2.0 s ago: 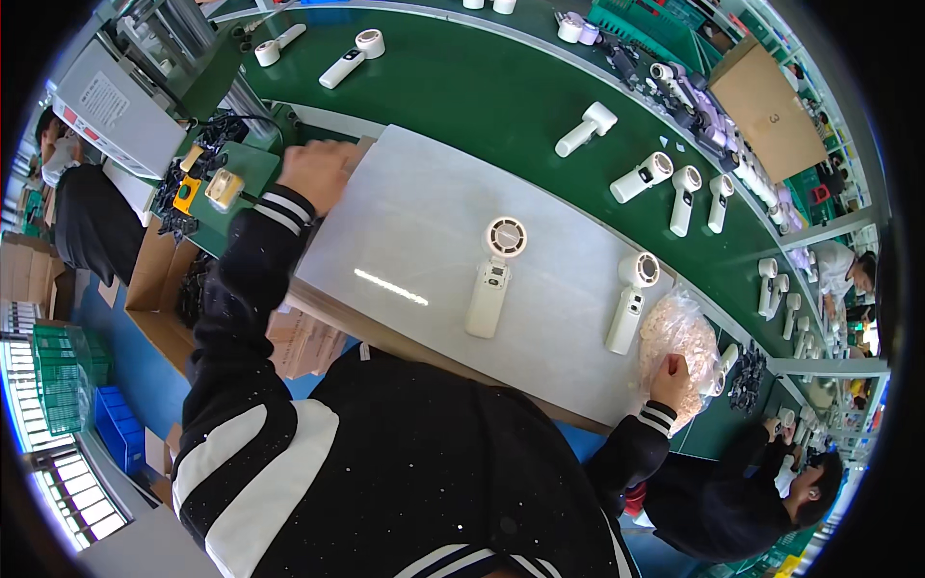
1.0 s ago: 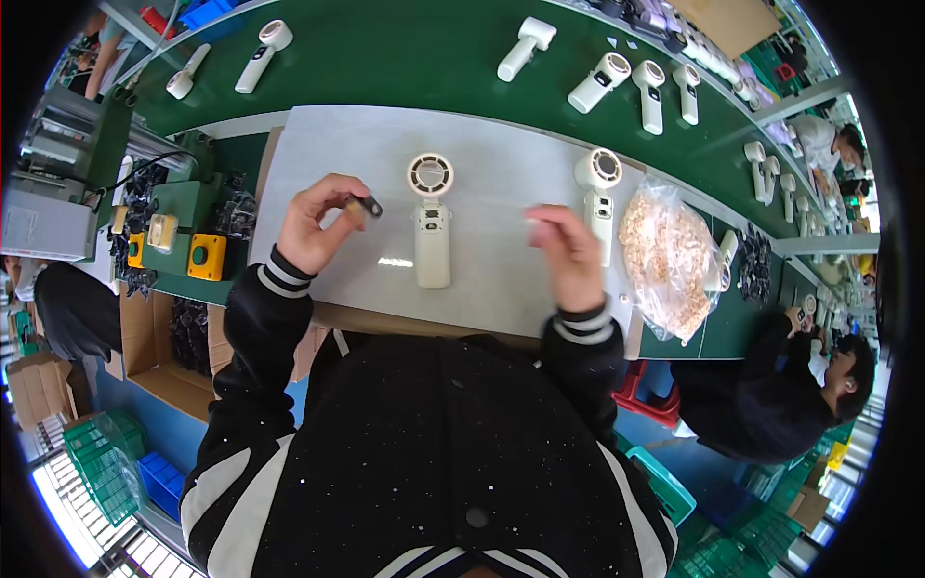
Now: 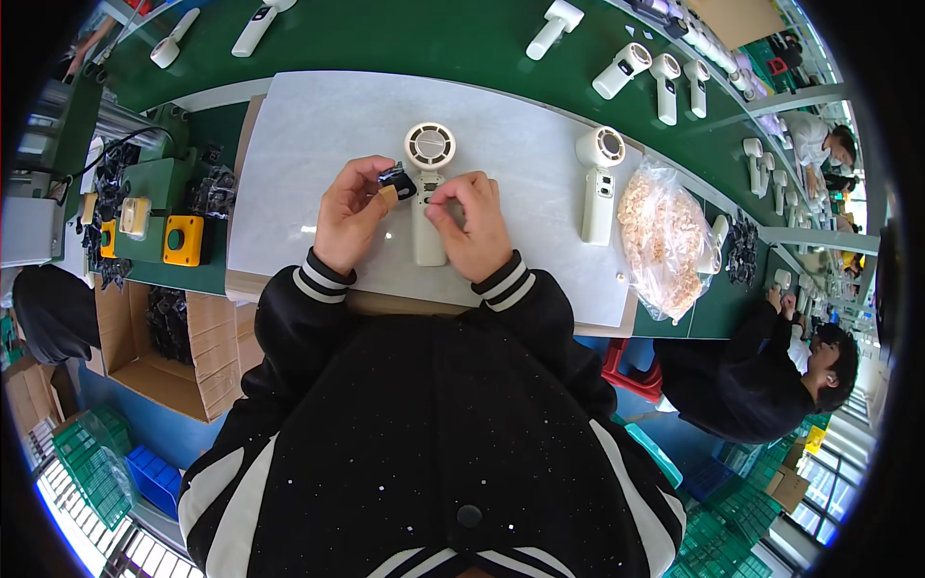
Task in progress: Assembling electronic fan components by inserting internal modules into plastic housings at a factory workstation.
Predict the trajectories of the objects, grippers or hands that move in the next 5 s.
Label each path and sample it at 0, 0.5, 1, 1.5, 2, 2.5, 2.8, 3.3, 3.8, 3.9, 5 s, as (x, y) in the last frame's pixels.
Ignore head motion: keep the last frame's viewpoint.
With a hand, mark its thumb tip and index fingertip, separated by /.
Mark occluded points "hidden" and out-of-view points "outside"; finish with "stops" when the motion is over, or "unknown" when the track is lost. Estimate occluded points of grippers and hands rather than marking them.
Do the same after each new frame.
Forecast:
white handheld fan: (429, 194) (429, 194) (430, 190) (449, 165) (455, 153) (513, 65) (486, 9) (523, 13) stops
white handheld fan: (600, 184) (600, 184) (600, 184) (600, 184) (600, 184) (600, 184) (600, 184) (599, 190) (543, 196) stops
small black display panel: (396, 181) (410, 189) (429, 185) (446, 173) (485, 112) (514, 70) (487, 6) (525, 8) stops
left hand: (389, 195)/(391, 164) (397, 194)/(398, 170) (415, 197)/(407, 172) (426, 185)/(428, 154) (438, 171)/(436, 153) (495, 49)/(495, 49) (485, 1)/outside (596, 202)/(607, 179) (448, 168)/(460, 128) (331, 130)/(332, 97) (450, 162)/(468, 118)
right hand: (435, 209)/(442, 200) (442, 194)/(456, 180) (445, 190)/(452, 184) (448, 189)/(457, 157) (453, 167)/(452, 156) (560, 128)/(573, 112) (662, 229)/(657, 221) (641, 232)/(644, 232) (672, 237)/(672, 236) (663, 236)/(664, 229) (571, 211)/(571, 204)

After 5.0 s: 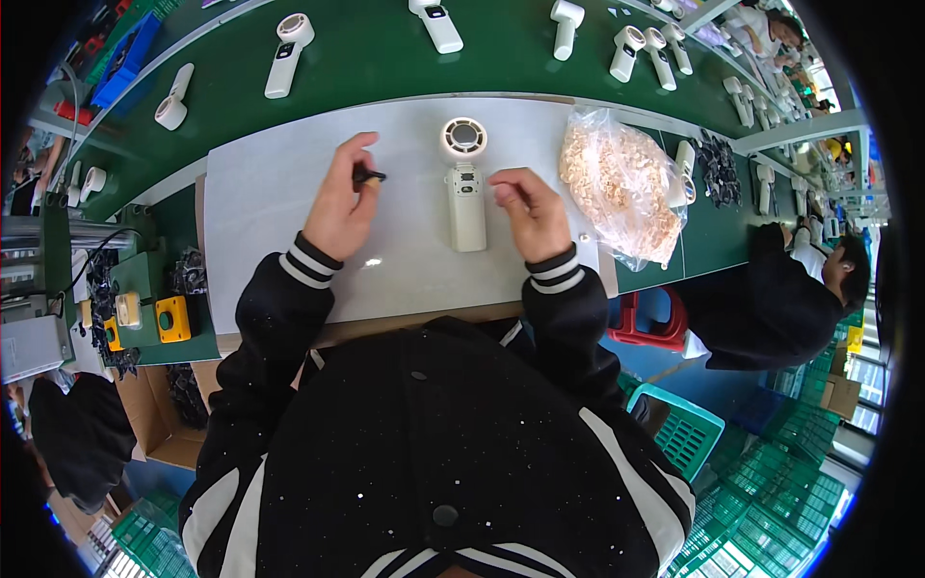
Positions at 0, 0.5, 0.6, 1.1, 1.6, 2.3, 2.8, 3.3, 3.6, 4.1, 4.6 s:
white handheld fan: (465, 182) (465, 182) (465, 182) (465, 182) (462, 181) (472, 154) (473, 146) (456, 97) (468, 87) (482, 17) (482, 17)
white handheld fan: (175, 97) (175, 97) (175, 97) (175, 97) (175, 97) (175, 97) (175, 97) (175, 97) (175, 97) (226, 61) (348, 187)
small black display panel: (369, 176) (444, 167) (446, 166) (473, 175) (471, 172) (480, 165) (481, 166) (466, 114) (470, 79) (484, 12) (484, 12)
left hand: (369, 181)/(369, 136) (432, 182)/(438, 154) (433, 181)/(439, 158) (455, 179)/(456, 161) (450, 183)/(440, 172) (451, 185)/(451, 144) (455, 180)/(452, 144) (442, 112)/(447, 102) (379, 71)/(371, 59) (237, 69)/(214, 71) (343, 165)/(359, 150)
right hand: (502, 187)/(500, 180) (470, 191)/(468, 183) (466, 191)/(468, 179) (469, 187)/(480, 183) (469, 178)/(479, 174) (477, 176)/(484, 144) (471, 175)/(476, 143) (457, 135)/(460, 113) (465, 115)/(461, 132) (596, 132)/(593, 117) (618, 186)/(628, 167)

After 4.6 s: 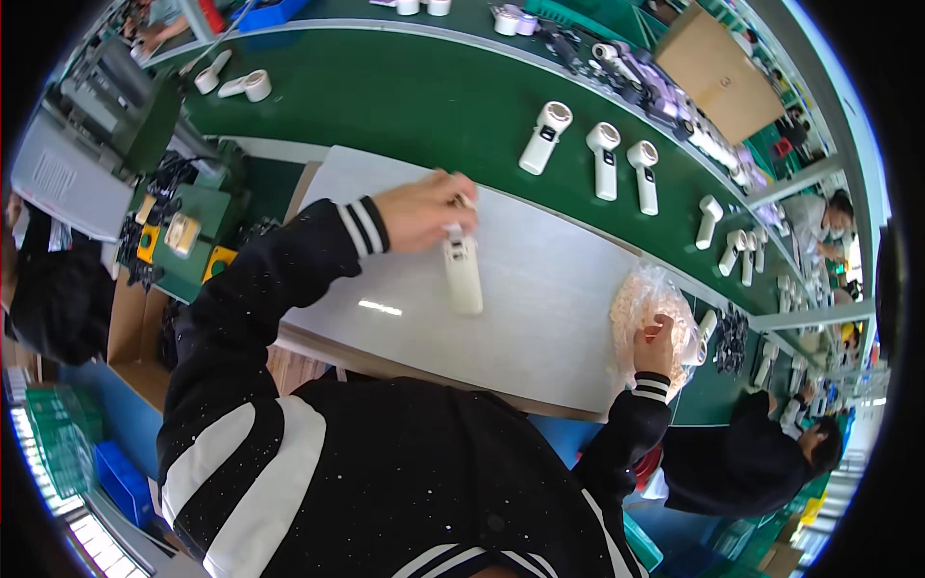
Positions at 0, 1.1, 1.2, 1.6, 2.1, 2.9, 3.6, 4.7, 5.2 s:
white handheld fan: (461, 253) (456, 270) (456, 270) (456, 270) (456, 270) (456, 270) (476, 254) (529, 173) (582, 166)
white handheld fan: (247, 87) (247, 87) (247, 87) (247, 87) (247, 87) (247, 87) (247, 87) (247, 87) (335, 94)
small black display panel: hidden (260, 222) (256, 219) (342, 241) (444, 254) (458, 262) (478, 260) (532, 168) (586, 160)
left hand: (443, 228)/(464, 224) (267, 234)/(265, 224) (265, 230)/(264, 220) (334, 249)/(352, 226) (435, 269)/(439, 252) (438, 264)/(435, 253) (451, 273)/(461, 242) (405, 132)/(406, 105) (321, 100)/(330, 82)
right hand: (642, 331)/(656, 317) (661, 329)/(665, 326) (666, 327)/(672, 321) (553, 277)/(547, 261) (458, 285)/(459, 275) (463, 268)/(471, 272) (474, 271)/(487, 245) (508, 205)/(509, 214) (656, 322)/(649, 313)

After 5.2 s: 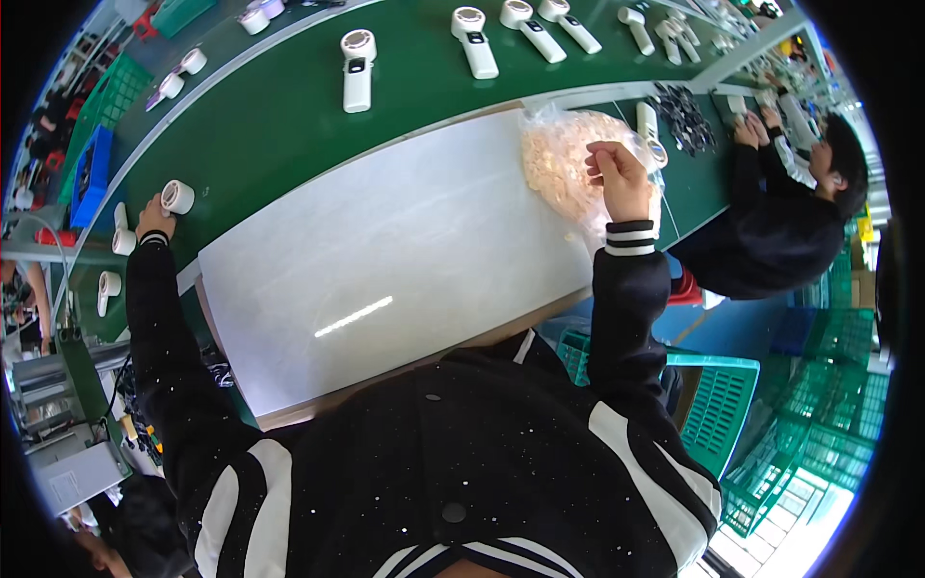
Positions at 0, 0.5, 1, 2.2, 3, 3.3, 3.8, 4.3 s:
white handheld fan: (168, 205) (296, 242) (349, 267) (349, 267) (349, 267) (349, 267) (341, 248) (331, 243)
small black display panel: hidden hidden hidden (288, 299) (349, 250) (352, 253) (345, 240) (344, 249)
left hand: (167, 215)/(161, 195) (308, 252)/(281, 237) (355, 288)/(311, 267) (295, 306)/(281, 285) (340, 267)/(336, 259) (336, 263)/(326, 254) (351, 260)/(339, 236) (344, 264)/(323, 237)
right hand: (594, 155)/(581, 150) (577, 211)/(578, 206) (574, 225)/(575, 220) (377, 262)/(370, 254) (359, 251)/(371, 244) (361, 248)/(375, 241) (361, 248)/(349, 229) (353, 253)/(342, 227)

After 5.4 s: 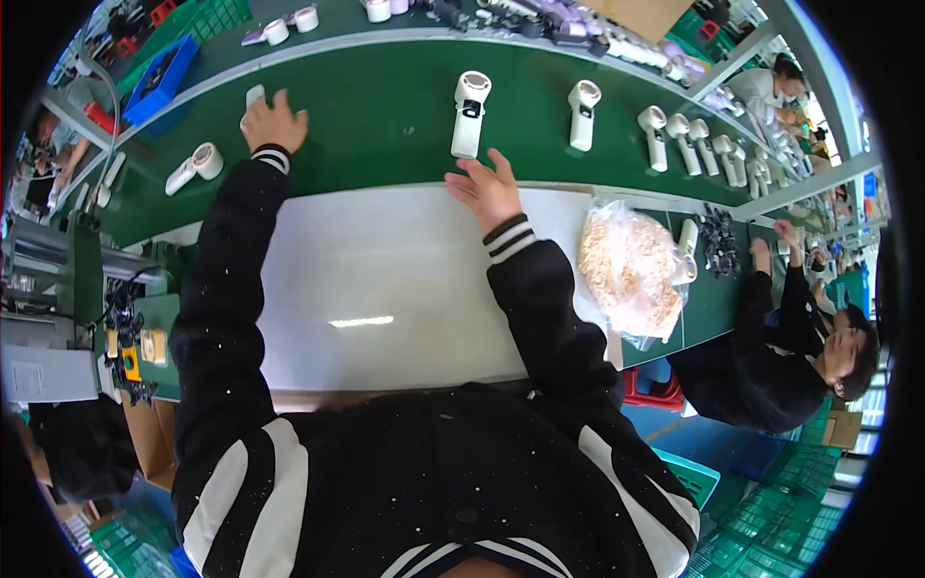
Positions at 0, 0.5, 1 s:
white handheld fan: (256, 110) (310, 103) (397, 297)
left hand: (300, 114)/(279, 95) (306, 143)/(289, 113) (378, 259)/(412, 248)
right hand: (476, 164)/(482, 157) (645, 267)/(640, 261) (621, 254)/(621, 249)

